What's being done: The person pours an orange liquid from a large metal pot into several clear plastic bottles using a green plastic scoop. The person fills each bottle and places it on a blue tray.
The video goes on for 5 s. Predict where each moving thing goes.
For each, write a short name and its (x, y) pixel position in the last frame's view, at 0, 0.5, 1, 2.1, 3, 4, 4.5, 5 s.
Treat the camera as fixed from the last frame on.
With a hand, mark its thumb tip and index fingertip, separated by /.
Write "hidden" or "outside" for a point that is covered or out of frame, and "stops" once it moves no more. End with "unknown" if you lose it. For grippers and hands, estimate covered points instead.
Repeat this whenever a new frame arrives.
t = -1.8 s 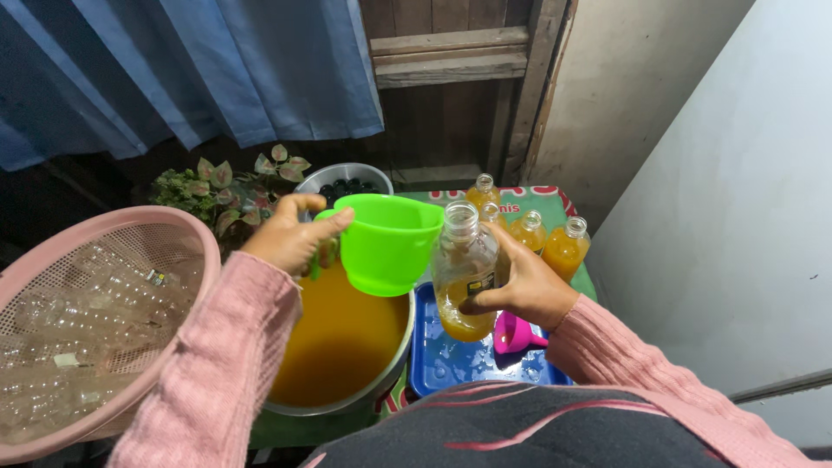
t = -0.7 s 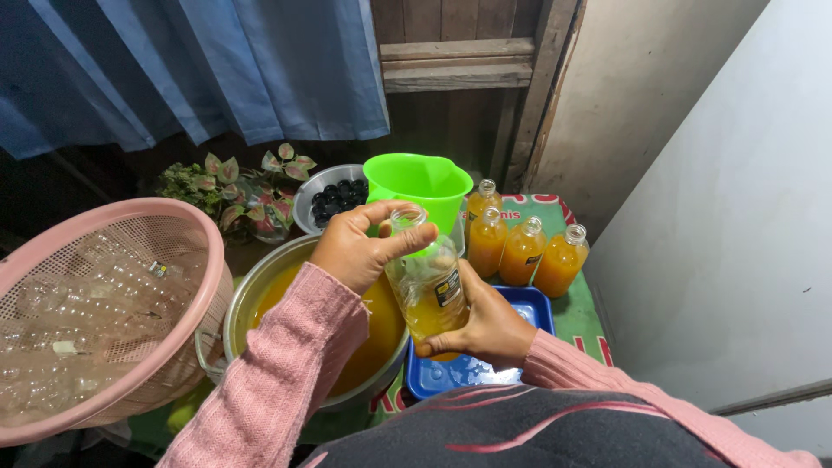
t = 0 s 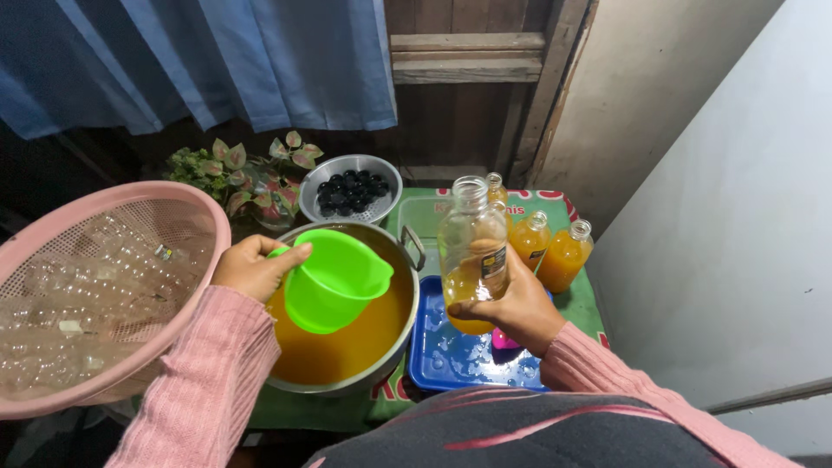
green plastic scoop: (333, 279) (317, 311) (335, 317) (337, 278) (358, 216) (363, 211) stops
clear plastic bottle with label: (473, 257) (480, 258) (483, 253) (477, 268) (465, 293) stops
left hand: (304, 248)/(290, 254) (315, 309)/(298, 298) (338, 326)/(330, 309) (302, 244)/(295, 243) (322, 159)/(312, 159) (335, 152)/(324, 152) (338, 149)/(326, 148) (340, 149)/(329, 148)
right hand: (452, 309)/(467, 248) (458, 309)/(474, 250) (461, 305)/(477, 246) (466, 320)/(471, 258) (467, 345)/(462, 272) stops

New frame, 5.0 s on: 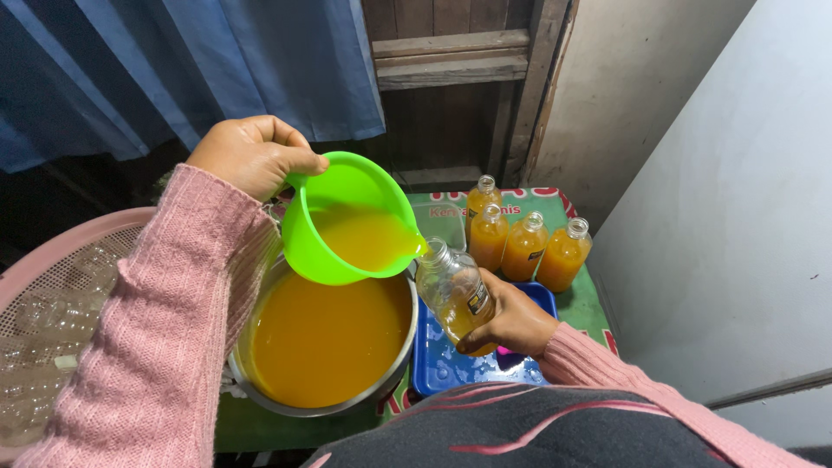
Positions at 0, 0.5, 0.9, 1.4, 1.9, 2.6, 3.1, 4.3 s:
green plastic scoop: (351, 218) (352, 218) (353, 218) (354, 219) (355, 219) (356, 214) (381, 232) (394, 230)
clear plastic bottle with label: (458, 296) (458, 296) (458, 298) (458, 300) (458, 300) (458, 297) (474, 309) (482, 308)
left hand: (321, 164)/(311, 163) (325, 163)/(315, 163) (324, 162)/(316, 164) (326, 163)/(316, 163) (329, 165)/(318, 164) (332, 159)/(322, 160) (359, 179)/(347, 182) (374, 179)/(362, 179)
right hand: (463, 347)/(454, 274) (464, 346)/(453, 273) (462, 350)/(454, 278) (464, 349)/(453, 282) (463, 350)/(452, 283) (463, 347)/(454, 279) (480, 357)/(466, 290) (487, 354)/(473, 289)

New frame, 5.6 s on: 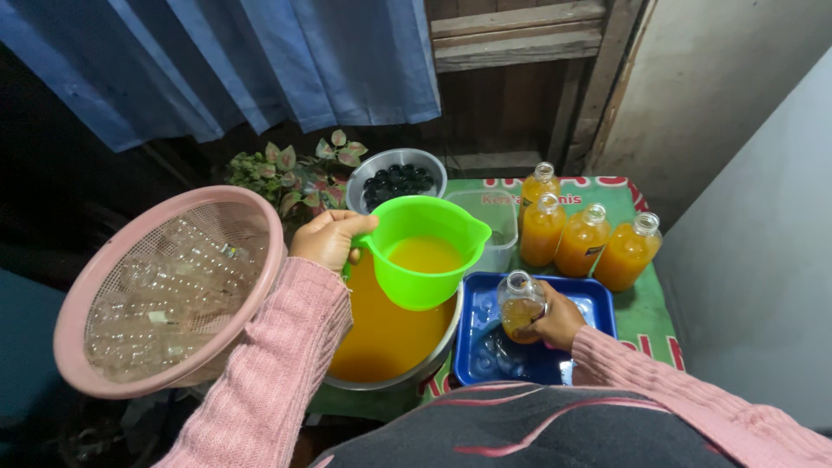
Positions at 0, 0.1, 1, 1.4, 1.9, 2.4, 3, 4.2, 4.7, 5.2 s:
green plastic scoop: (424, 250) (423, 254) (477, 251) (481, 254) (493, 237) (455, 248) (461, 271) (484, 273) stops
left hand: (374, 220)/(365, 224) (373, 225)/(365, 228) (424, 233)/(412, 235) (433, 234)/(423, 236) (453, 243)/(444, 256) (422, 254)/(420, 266) (432, 265)/(416, 279) (468, 258)/(448, 268) (477, 256)/(452, 258) (481, 256)/(461, 260)
right hand: (517, 334)/(523, 283) (517, 336)/(521, 283) (516, 270)/(502, 231) (528, 252)/(505, 245) (546, 223)/(522, 219) (527, 315)/(561, 277) (519, 326)/(542, 281) stops

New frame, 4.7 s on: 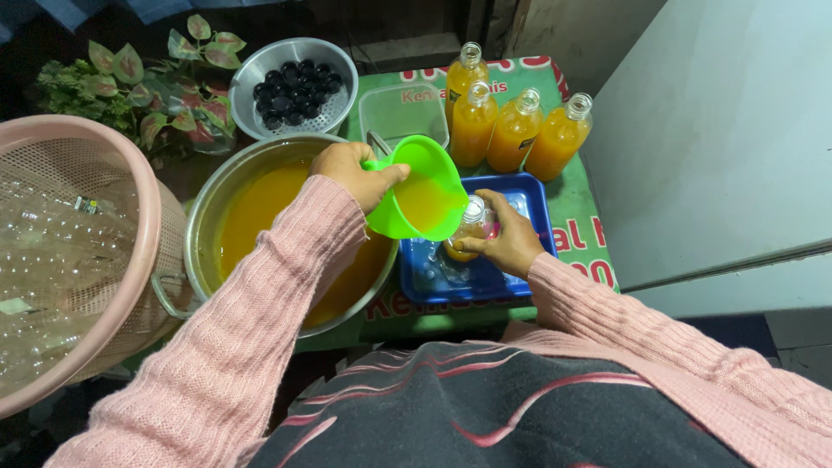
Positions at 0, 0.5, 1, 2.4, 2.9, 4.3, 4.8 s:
left hand: (403, 173)/(374, 179) (409, 173)/(385, 180) (409, 171)/(384, 175) (408, 170)/(380, 161) stops

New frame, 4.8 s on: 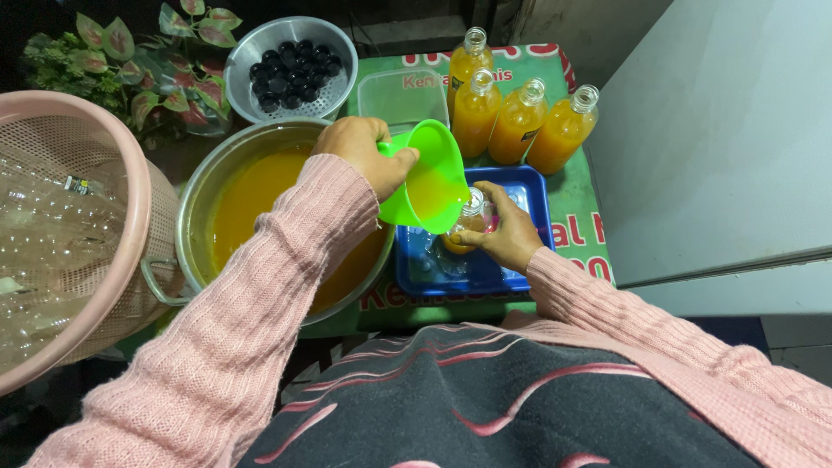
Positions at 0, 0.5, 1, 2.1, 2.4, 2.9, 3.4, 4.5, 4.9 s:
green plastic scoop: (424, 177) (424, 176) (424, 176) (416, 162) (408, 114) outside outside (266, 18) (361, 71)
clear plastic bottle with label: (469, 221) (468, 220) (468, 222) (468, 218) (475, 195) (500, 124) (482, 150) (478, 168) (486, 173)
left hand: (410, 157)/(381, 144) (411, 155)/(381, 140) (411, 154)/(381, 140) (394, 137)/(367, 150) (375, 113)/(344, 108) outside outside outside outside/(217, 48)
right hand: (459, 238)/(477, 185) (460, 237)/(477, 184) (459, 238)/(477, 185) (461, 236)/(482, 178) (462, 213)/(491, 147) (482, 150)/(520, 58) (465, 178)/(498, 68) (451, 204)/(486, 88) (468, 195)/(502, 96)

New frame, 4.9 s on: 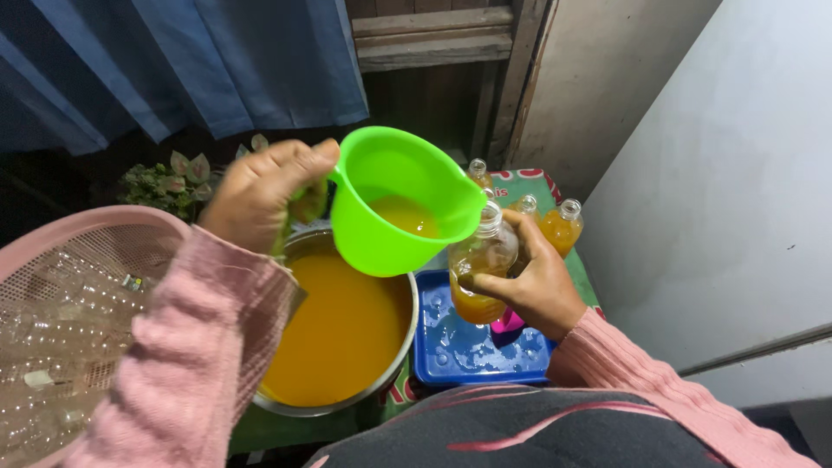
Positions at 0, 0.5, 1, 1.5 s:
green plastic scoop: (403, 202) (445, 264) (455, 288) (459, 288)
clear plastic bottle with label: (482, 265) (482, 324) (501, 326) (509, 324)
left hand: (330, 157)/(323, 191) (422, 280)/(426, 289) (460, 316)/(465, 324) (460, 320)/(464, 328)
right hand: (471, 281)/(489, 215) (473, 333)/(493, 286) (509, 354)/(524, 292) (510, 331)/(522, 288)

